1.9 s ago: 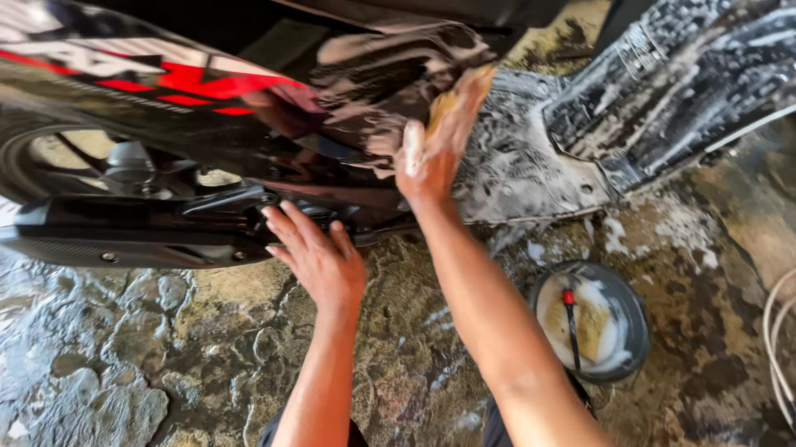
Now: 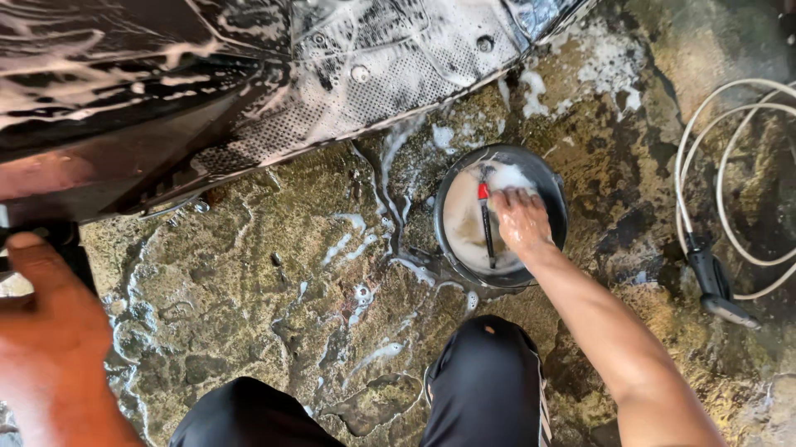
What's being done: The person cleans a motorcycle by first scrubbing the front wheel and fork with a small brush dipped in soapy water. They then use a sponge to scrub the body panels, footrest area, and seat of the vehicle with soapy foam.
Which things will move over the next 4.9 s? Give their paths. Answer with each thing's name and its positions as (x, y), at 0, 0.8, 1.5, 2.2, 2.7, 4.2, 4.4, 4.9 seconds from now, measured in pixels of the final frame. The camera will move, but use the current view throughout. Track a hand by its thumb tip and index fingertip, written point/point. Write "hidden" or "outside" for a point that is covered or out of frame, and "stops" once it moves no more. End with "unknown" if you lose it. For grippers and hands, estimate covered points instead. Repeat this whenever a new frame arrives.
yellow sponge: (510, 196) outside hidden outside outside hidden hidden hidden
right hand: (507, 217)/(499, 201) (73, 14)/outside unknown

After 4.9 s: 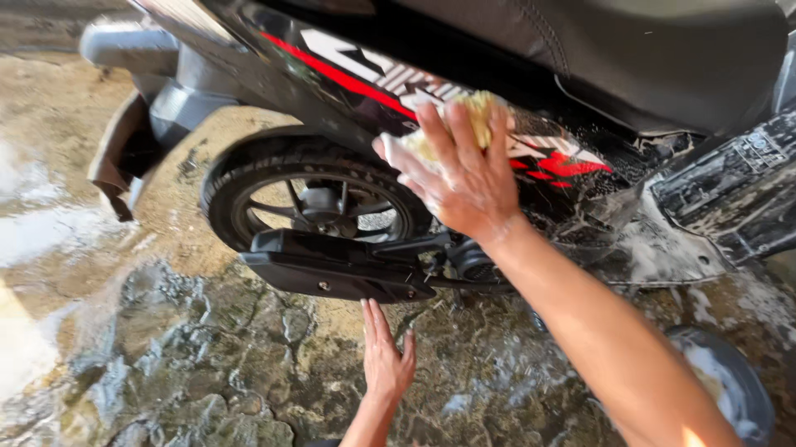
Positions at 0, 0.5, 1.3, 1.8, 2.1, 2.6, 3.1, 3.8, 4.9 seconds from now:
yellow sponge: (454, 127) (334, 42) (397, 118) (323, 78) (253, 39) (455, 147) (526, 174) (524, 221) (555, 263)
left hand: (411, 335)/(372, 306) (380, 326)/(338, 299) (330, 282)/(294, 252) (316, 281)/(297, 250) (314, 279)/(293, 250) (316, 279)/(296, 251) (321, 279)/(301, 254) (320, 278)/(300, 251) (325, 268)/(300, 250)
right hand: (405, 185)/(389, 151) (331, 95)/(264, 71) (368, 160)/(327, 136) (304, 121)/(255, 90) (249, 96)/(184, 58) (399, 188)/(404, 133) (512, 189)/(549, 139) (492, 232)/(523, 196) (536, 291)/(578, 269)

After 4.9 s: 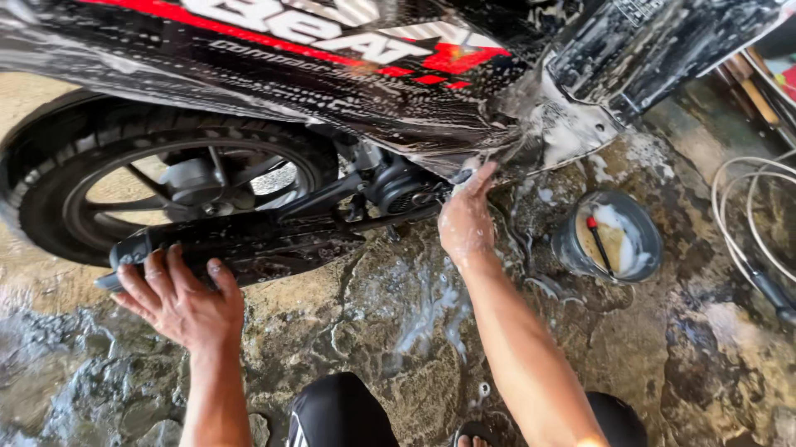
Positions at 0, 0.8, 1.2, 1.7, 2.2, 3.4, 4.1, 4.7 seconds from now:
yellow sponge: (470, 176) (509, 163) (522, 110) (563, 85) (558, 45) (520, 80) outside outside
left hand: (211, 265)/(173, 252) (251, 258)/(179, 246) (441, 226)/(395, 190) (456, 202)/(414, 181) (455, 210)/(414, 184) (459, 210)/(423, 182) (343, 116)/(209, 43) (307, 117)/(201, 26)
right hand: (459, 211)/(493, 176) (505, 176)/(523, 156) (524, 122)/(534, 115) (588, 89)/(577, 61) (543, 56)/(557, 17) (508, 96)/(540, 63) outside outside

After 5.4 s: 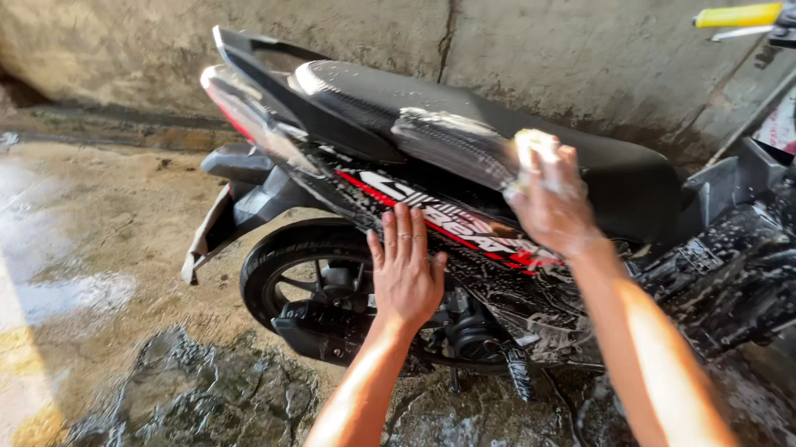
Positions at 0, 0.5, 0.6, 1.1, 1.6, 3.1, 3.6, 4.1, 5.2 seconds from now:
yellow sponge: (532, 155) (623, 167) (579, 171) (630, 182) (682, 209) (329, 116) (326, 99) (539, 160) (654, 198)
left hand: (445, 262)/(417, 217) (465, 252)/(412, 217) (473, 249)/(413, 217) (499, 254)/(444, 216) (504, 252)/(448, 216) (336, 184)/(308, 141) (315, 182)/(289, 131) (380, 188)/(352, 139) (576, 396)/(562, 348)
right hand: (509, 191)/(524, 152) (599, 204)/(603, 172) (564, 206)/(566, 174) (599, 220)/(616, 187) (671, 227)/(684, 206) (341, 146)/(325, 110) (331, 121)/(320, 96) (537, 125)/(537, 153) (619, 217)/(646, 184)

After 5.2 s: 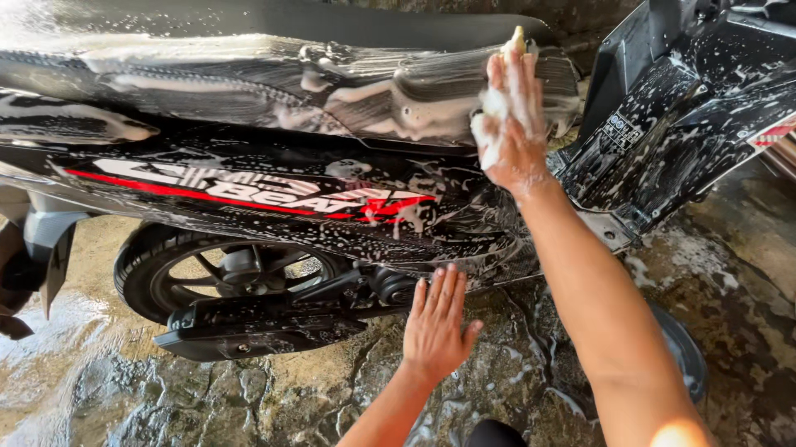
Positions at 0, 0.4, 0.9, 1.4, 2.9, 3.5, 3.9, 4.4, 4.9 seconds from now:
yellow sponge: (507, 81) (519, 115) (620, 307) (457, 391) stops
dark plastic bucket of soapy water: (672, 358) (672, 358) (672, 358) (672, 358) (672, 358) (609, 363) (519, 381) (453, 407) (442, 412)
left hand: (484, 327)/(463, 280) (494, 337)/(472, 291) (482, 340)/(491, 314) (474, 346)/(472, 324) (608, 367)/(570, 354) (570, 388)/(557, 383) (483, 424)/(478, 421) outside outside
right hand: (484, 116)/(502, 63) (521, 120)/(538, 85) (609, 299)/(618, 290) (605, 348)/(608, 342) (599, 386)/(613, 383) (575, 392)/(572, 399) (495, 424)/(496, 436) (449, 443)/(446, 442) (434, 445)/outside

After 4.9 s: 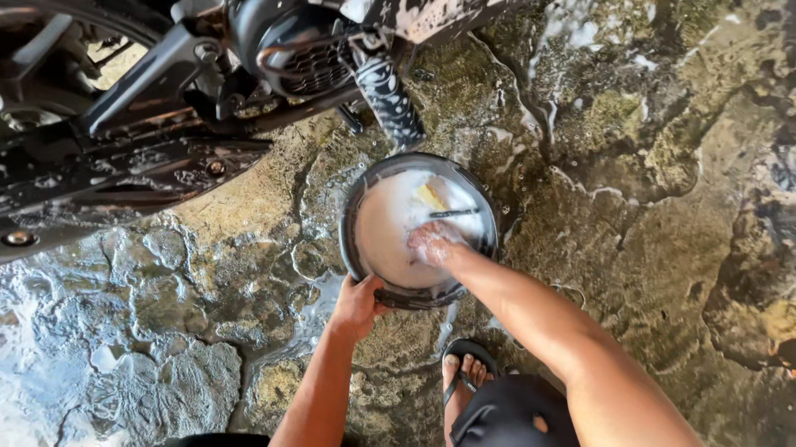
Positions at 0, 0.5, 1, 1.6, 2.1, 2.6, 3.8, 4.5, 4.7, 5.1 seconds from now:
yellow sponge: hidden (419, 250) (423, 249) (427, 247) (401, 167) hidden hidden hidden hidden hidden
dark plastic bucket of soapy water: (419, 230) (414, 226) (412, 228) (409, 233) (319, 177) stops
left hand: (388, 286)/(378, 281) (375, 279)/(339, 260) (367, 285)/(339, 264) (370, 284)/(339, 265) (346, 258)/(327, 215) unknown
right hand: (413, 252)/(420, 256) (414, 265)/(412, 246) (429, 219)/(432, 234) (430, 262)/(423, 245) (433, 220)/(424, 148) unknown

